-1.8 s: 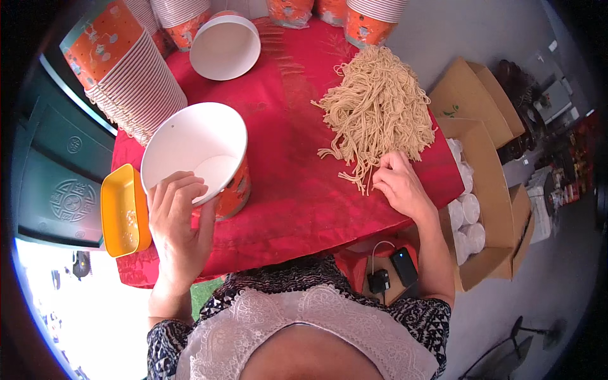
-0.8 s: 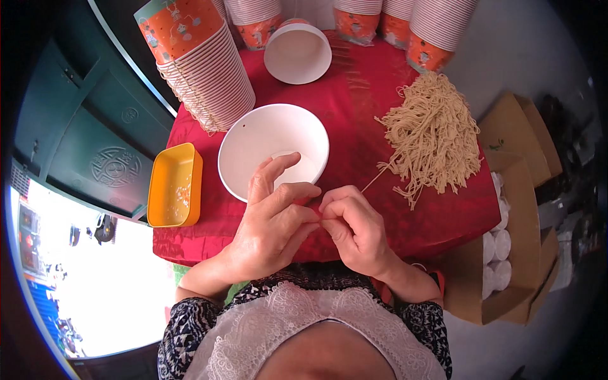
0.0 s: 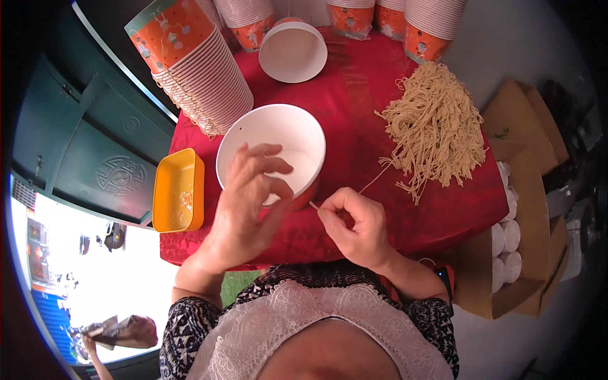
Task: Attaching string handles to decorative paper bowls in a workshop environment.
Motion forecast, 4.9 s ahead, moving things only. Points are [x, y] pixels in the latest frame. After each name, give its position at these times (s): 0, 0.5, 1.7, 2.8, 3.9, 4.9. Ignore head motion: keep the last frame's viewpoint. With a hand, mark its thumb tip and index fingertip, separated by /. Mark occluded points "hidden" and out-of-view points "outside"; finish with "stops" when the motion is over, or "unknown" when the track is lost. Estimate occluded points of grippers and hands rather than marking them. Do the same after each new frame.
beige string: [369, 185] [370, 182] [370, 190] [305, 177] [312, 182] [310, 177]
left hand: [281, 200]/[285, 193] [281, 184]/[293, 171] [287, 186]/[284, 184] [311, 196]/[310, 193] [305, 186]/[299, 187] [298, 188]/[294, 180]
right hand: [322, 212]/[329, 212] [322, 200]/[328, 199] [319, 218]/[321, 214] [308, 179]/[312, 177] [316, 193]/[317, 189] [320, 180]/[316, 172]

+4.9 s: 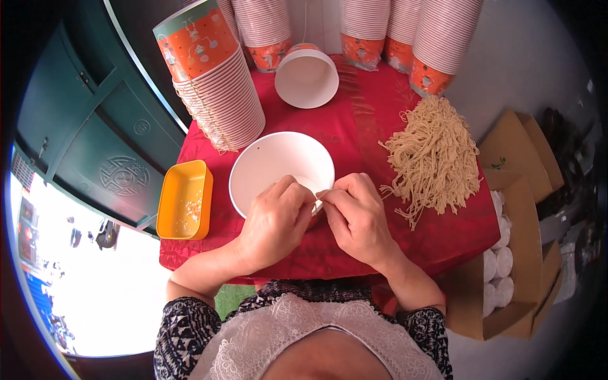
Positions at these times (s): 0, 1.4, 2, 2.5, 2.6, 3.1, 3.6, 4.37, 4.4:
beige string: [319, 199] [321, 199] [326, 193] [325, 200] [323, 201] [322, 197] [321, 189] [324, 212] [323, 212]
right hand: [327, 202]/[325, 195] [324, 215]/[328, 200] [322, 209]/[328, 205] [321, 218]/[321, 215] [327, 215]/[326, 210] [318, 213]/[323, 207] [324, 206]/[319, 192] [321, 223]/[322, 218] [321, 224]/[322, 219]

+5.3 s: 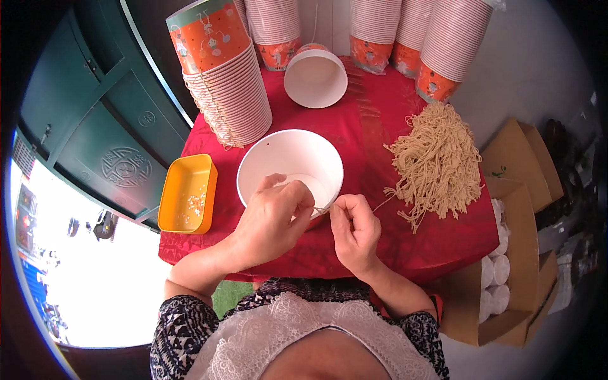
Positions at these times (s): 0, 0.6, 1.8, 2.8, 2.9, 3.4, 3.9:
orange paper bucket with white interior: [290, 172] [290, 172] [291, 173] [291, 175] [290, 175] [294, 218] [289, 187]
beige string: [324, 210] [375, 206] [336, 216] [330, 221] [330, 219] [353, 213] [355, 167]
left hand: [304, 211]/[304, 207] [309, 215]/[311, 210] [307, 212]/[312, 212] [295, 210]/[295, 214] [295, 209]/[296, 212] [215, 184]/[247, 158] [257, 235]/[245, 223]
right hand: [330, 207]/[335, 206] [323, 205]/[326, 204] [331, 221]/[335, 210] [353, 228]/[346, 221] [350, 227]/[343, 214] [348, 213]/[349, 219] [377, 185]/[368, 184]

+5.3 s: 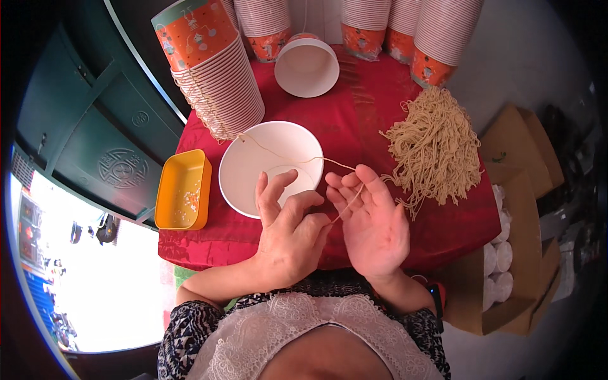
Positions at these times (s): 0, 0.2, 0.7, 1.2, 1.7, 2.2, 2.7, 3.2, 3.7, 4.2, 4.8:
beige string: [328, 160] [325, 160] [317, 157] [317, 158] [313, 159] [312, 158] [302, 164] [306, 168] [309, 143] [311, 152] [308, 159]
left hand: [325, 229]/[320, 224] [315, 234]/[311, 229] [306, 225]/[300, 220] [280, 186]/[275, 181] [287, 201]/[300, 187] [295, 201]/[295, 199] [297, 202]/[291, 210] [308, 200]/[309, 198] [305, 195]/[303, 196] [304, 200]/[305, 195] [305, 195]/[300, 191]
right hand: [402, 206]/[361, 163] [358, 212]/[363, 187] [320, 226]/[323, 226] [319, 217]/[327, 220] [315, 210]/[320, 212] [313, 211]/[318, 206] [313, 212]/[314, 205] [329, 179]/[321, 163] [331, 183]/[322, 174] [317, 190]/[317, 183] [315, 203]/[314, 199]

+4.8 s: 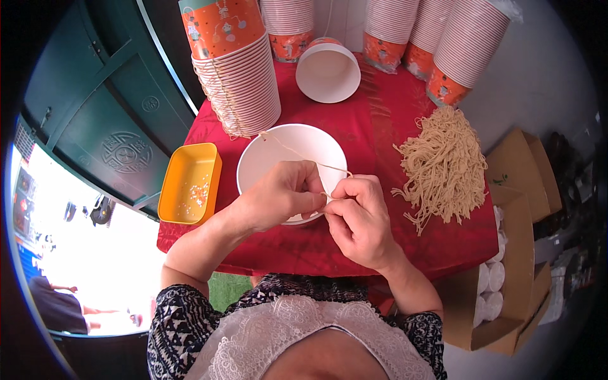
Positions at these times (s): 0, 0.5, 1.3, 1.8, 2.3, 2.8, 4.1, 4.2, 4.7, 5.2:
beige string: [329, 167] [329, 160] [327, 160] [327, 165] [324, 170] [319, 170] [316, 169] [316, 169] [320, 168] [324, 163]
left hand: [321, 203]/[317, 198] [323, 207]/[318, 201] [324, 205]/[317, 197] [318, 202]/[314, 200] [310, 196]/[308, 195] [309, 199]/[309, 195] [318, 205]/[318, 198] [315, 211]/[319, 204] [317, 212]/[316, 211] [305, 217]/[308, 218]
right hand: [331, 211]/[333, 208] [335, 197]/[337, 193] [332, 198]/[330, 191] [330, 207]/[337, 204] [334, 219]/[338, 218] [336, 209]/[340, 208] [327, 212]/[329, 211] [328, 210]/[329, 211] [334, 207]/[338, 203] [342, 199]/[351, 203]

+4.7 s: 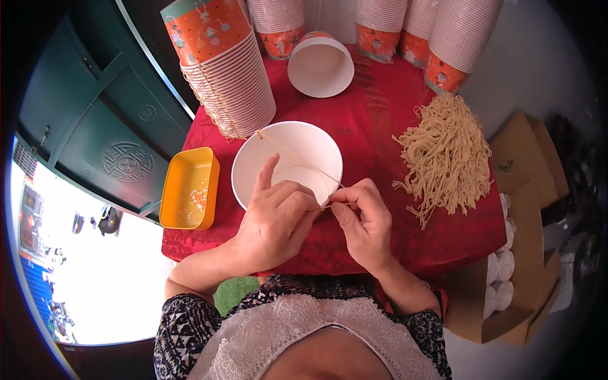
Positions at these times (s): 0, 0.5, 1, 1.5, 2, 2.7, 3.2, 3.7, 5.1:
orange paper bucket with white interior: [287, 166] [290, 169] [292, 173] [300, 170] [269, 131] [116, 44] outside [207, 6] [204, 24]
beige string: [313, 166] [317, 161] [316, 163] [329, 151] [328, 124] [133, 92] [179, 35] [201, 53] [199, 70]
left hand: [313, 211]/[311, 210] [300, 217]/[303, 217] [290, 220]/[290, 200] [220, 190]/[209, 172] [224, 194]/[226, 185] [78, 53]/[80, 44] outside outside [190, 2]/outside
right hand: [330, 205]/[334, 200] [338, 196]/[347, 200] [346, 199]/[343, 182] [334, 199]/[338, 191] [320, 188]/[329, 182] [341, 170]/[337, 167] [345, 173]/[343, 173] [347, 175]/[343, 176] [337, 179]/[334, 179]

